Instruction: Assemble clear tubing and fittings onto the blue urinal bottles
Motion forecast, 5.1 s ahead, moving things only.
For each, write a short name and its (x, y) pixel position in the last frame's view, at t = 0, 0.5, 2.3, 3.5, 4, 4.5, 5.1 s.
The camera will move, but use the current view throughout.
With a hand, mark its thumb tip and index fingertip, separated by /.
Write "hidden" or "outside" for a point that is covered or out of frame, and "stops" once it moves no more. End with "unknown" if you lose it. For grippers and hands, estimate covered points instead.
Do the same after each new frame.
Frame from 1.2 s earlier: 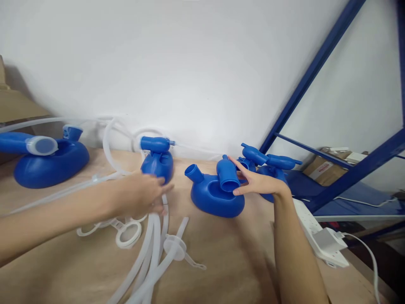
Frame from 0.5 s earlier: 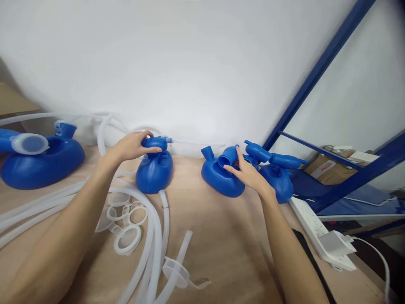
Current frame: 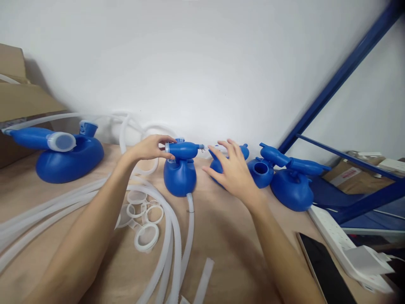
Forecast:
translucent round lid: (167, 150) (171, 150) (124, 229) stops
white plastic ring: hidden (173, 151) (175, 149) (151, 156) (89, 215) stops
right hand: (204, 165)/(206, 145) (175, 160)/(182, 141) (182, 155)/(186, 142) (180, 161)/(183, 142) (202, 156)/(197, 146) (201, 157)/(195, 150) (198, 162)/(197, 160)

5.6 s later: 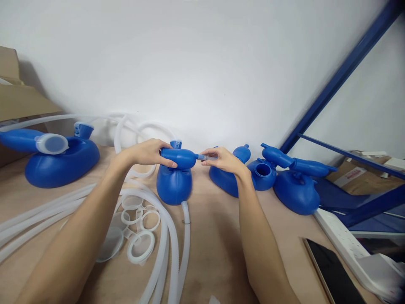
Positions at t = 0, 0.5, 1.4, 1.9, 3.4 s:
blue urinal bottle: (174, 182) (171, 183) (172, 184) hidden (186, 201)
left hand: (179, 166)/(172, 160) (185, 171)/(176, 154) (187, 166)/(175, 153) (186, 146)/(190, 134) (181, 156)/(184, 146)
right hand: (200, 163)/(197, 160) (184, 165)/(196, 161) (188, 157)/(201, 158) unknown

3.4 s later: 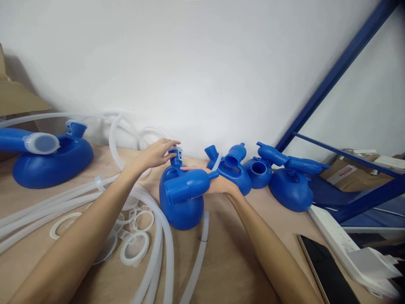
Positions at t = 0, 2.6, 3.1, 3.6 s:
blue urinal bottle: (182, 200) hidden (198, 187) (200, 188)
clear corrugated tube with cap: (151, 131) hidden (129, 182) (102, 231)

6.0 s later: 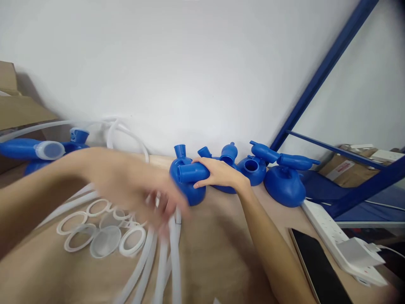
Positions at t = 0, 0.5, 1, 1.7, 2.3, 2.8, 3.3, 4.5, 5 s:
blue urinal bottle: (188, 182) (190, 186) (184, 180) (188, 187) (185, 186) (180, 179) (173, 173) (172, 164) (157, 162)
blue urinal bottle: (54, 155) (54, 155) (54, 155) (54, 155) (54, 155) (55, 166) (57, 166) (99, 166) (116, 164)
clear corrugated tube with cap: (110, 135) (110, 135) (110, 135) (110, 135) (110, 135) (110, 135) (108, 152) (171, 165) (179, 169)
white plastic ring: hidden (175, 151) (165, 155) (137, 170) (51, 279) stops
translucent round lid: (50, 151) (50, 151) (50, 151) (50, 151) (50, 151) (53, 150) (51, 150) (82, 151) (109, 155)
left hand: (176, 191)/(181, 183) (182, 154)/(176, 151) (173, 158)/(158, 155) (169, 159)/(150, 161) (123, 207)/(117, 206) (66, 140)/(36, 133) (52, 160)/(3, 140) (100, 157)/(93, 134) (117, 157)/(112, 131)
right hand: (192, 187)/(189, 165) (203, 194)/(193, 172) (190, 194)/(184, 162) (193, 178)/(191, 175) (191, 176)/(190, 172) (183, 167)/(186, 167) (177, 155)/(181, 161) (177, 149)/(182, 150) (153, 153)/(151, 143)

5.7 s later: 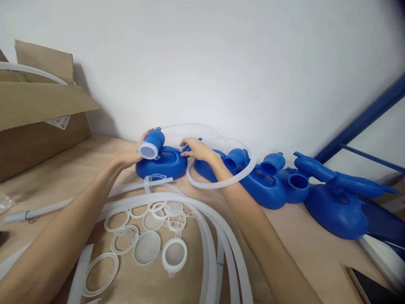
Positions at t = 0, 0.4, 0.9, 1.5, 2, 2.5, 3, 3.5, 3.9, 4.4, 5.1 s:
blue urinal bottle: (161, 163) (161, 164) (161, 165) (159, 165) (160, 165) (158, 166) (159, 165) (159, 167) (154, 168) (156, 168) (153, 165)
clear corrugated tube with cap: (231, 180) (234, 183) (234, 179) (227, 162) (225, 161) (222, 161) (236, 169) (223, 164) (204, 151) (214, 159) (231, 173)
white plastic ring: hidden hidden hidden hidden (196, 149) (197, 149) (193, 185) (189, 236) stops
translucent round lid: (148, 151) (147, 150) (145, 150) (145, 150) (146, 149) (145, 149) (145, 149) (144, 149) (145, 152) (151, 155) (155, 175)
right hand: (182, 153)/(180, 146) (198, 151)/(189, 143) (201, 145)/(190, 142) (192, 146)/(196, 152) (184, 140)/(196, 150) (191, 141)/(200, 151) (184, 174)/(192, 179) (153, 147)/(150, 135) (139, 155)/(134, 150) (143, 157)/(137, 152) (147, 189)/(147, 180)

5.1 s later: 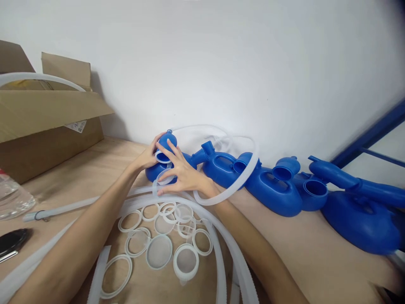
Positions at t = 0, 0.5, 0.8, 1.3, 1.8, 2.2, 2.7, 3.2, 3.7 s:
clear corrugated tube with cap: (244, 177) (243, 175) (246, 180) (245, 181) (249, 182) (249, 181) (246, 182) (266, 195) (262, 189)
translucent round lid: (166, 178) (159, 176) (161, 176) (160, 179) (169, 196) (188, 240) stops
white plastic ring: (163, 157) (163, 156) (163, 154) (163, 156) (164, 153) (163, 154) (166, 158) (175, 206) (167, 294)
right hand: (158, 192)/(158, 183) (162, 165)/(168, 161) (170, 163)/(168, 162) (171, 161)/(168, 163) (166, 176)/(165, 176) (168, 162)/(163, 155) (165, 163)/(165, 157) (169, 211)/(175, 203) (174, 160)/(177, 138)

